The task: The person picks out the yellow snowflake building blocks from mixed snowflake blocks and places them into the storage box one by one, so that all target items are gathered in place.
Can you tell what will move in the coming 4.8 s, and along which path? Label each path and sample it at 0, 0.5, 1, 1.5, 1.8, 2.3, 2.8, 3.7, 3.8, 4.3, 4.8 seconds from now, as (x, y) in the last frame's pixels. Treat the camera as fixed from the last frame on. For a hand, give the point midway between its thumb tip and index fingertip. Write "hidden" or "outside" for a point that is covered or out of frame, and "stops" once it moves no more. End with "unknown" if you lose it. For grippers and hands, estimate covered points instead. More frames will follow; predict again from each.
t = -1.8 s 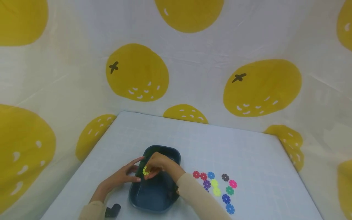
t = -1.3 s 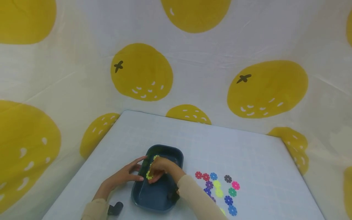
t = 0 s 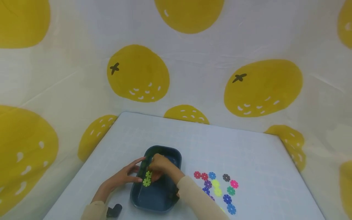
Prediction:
yellow snowflake block: (216, 183) (216, 183) (216, 183) (216, 183) (216, 183) (216, 183) (217, 183) (221, 179) stops
right hand: (148, 172) (165, 158) (194, 164) (214, 178) (217, 183) (215, 185) (216, 185) (220, 182) stops

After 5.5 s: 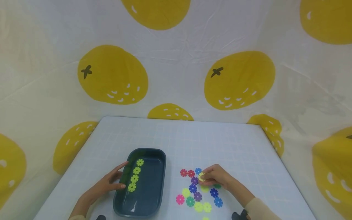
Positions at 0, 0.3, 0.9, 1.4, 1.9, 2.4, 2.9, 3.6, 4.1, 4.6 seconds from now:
yellow snowflake block: (201, 177) (199, 177) (196, 177) (192, 177) (189, 177) (186, 178) (183, 177) (179, 177) (176, 177) (171, 177)
right hand: (201, 178) (199, 178) (194, 178) (190, 178) (187, 178) (184, 178) (181, 178) (176, 178) (173, 179) (167, 179)

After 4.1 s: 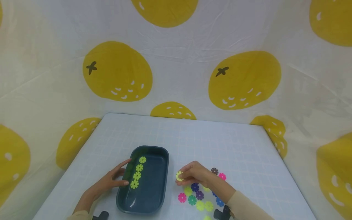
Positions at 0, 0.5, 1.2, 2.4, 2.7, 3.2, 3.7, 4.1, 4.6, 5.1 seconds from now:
yellow snowflake block: (179, 176) (174, 176) (169, 177) (153, 180) (151, 180) (146, 180) (141, 179) (135, 176) (132, 177) (134, 179)
right hand: (176, 178) (171, 177) (165, 179) (149, 182) (146, 182) (141, 183) (136, 182) (131, 179) stops

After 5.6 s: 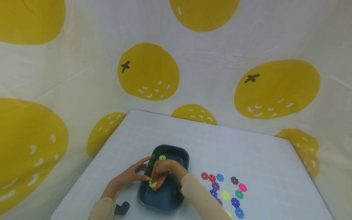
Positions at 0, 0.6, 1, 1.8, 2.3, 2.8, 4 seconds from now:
yellow snowflake block: (152, 183) (151, 191) stops
right hand: (151, 184) (150, 188) (151, 186) (182, 173) (210, 183) (226, 189) (226, 196)

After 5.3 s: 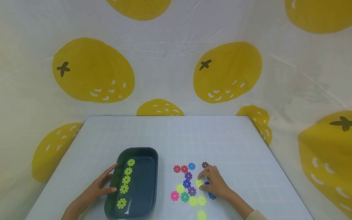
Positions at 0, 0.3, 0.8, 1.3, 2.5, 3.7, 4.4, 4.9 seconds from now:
yellow snowflake block: (199, 183) (199, 184) (200, 185) (201, 181) (200, 180) (193, 182) (187, 183) (182, 182)
right hand: (198, 186) (198, 186) (198, 188) (200, 184) (199, 181) (192, 183) (186, 183) (182, 182)

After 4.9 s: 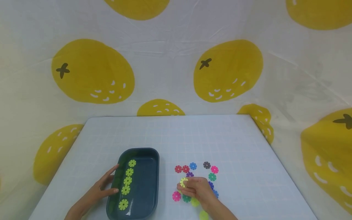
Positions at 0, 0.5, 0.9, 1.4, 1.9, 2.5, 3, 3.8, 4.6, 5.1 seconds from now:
yellow snowflake block: (184, 182) (183, 181) (180, 180) (180, 177) (177, 174) (173, 175) (169, 175) (164, 175) (161, 175) (159, 175)
right hand: (183, 183) (181, 181) (179, 179) (178, 176) (175, 173) (171, 174) (167, 174) (162, 174) (158, 175) (156, 174)

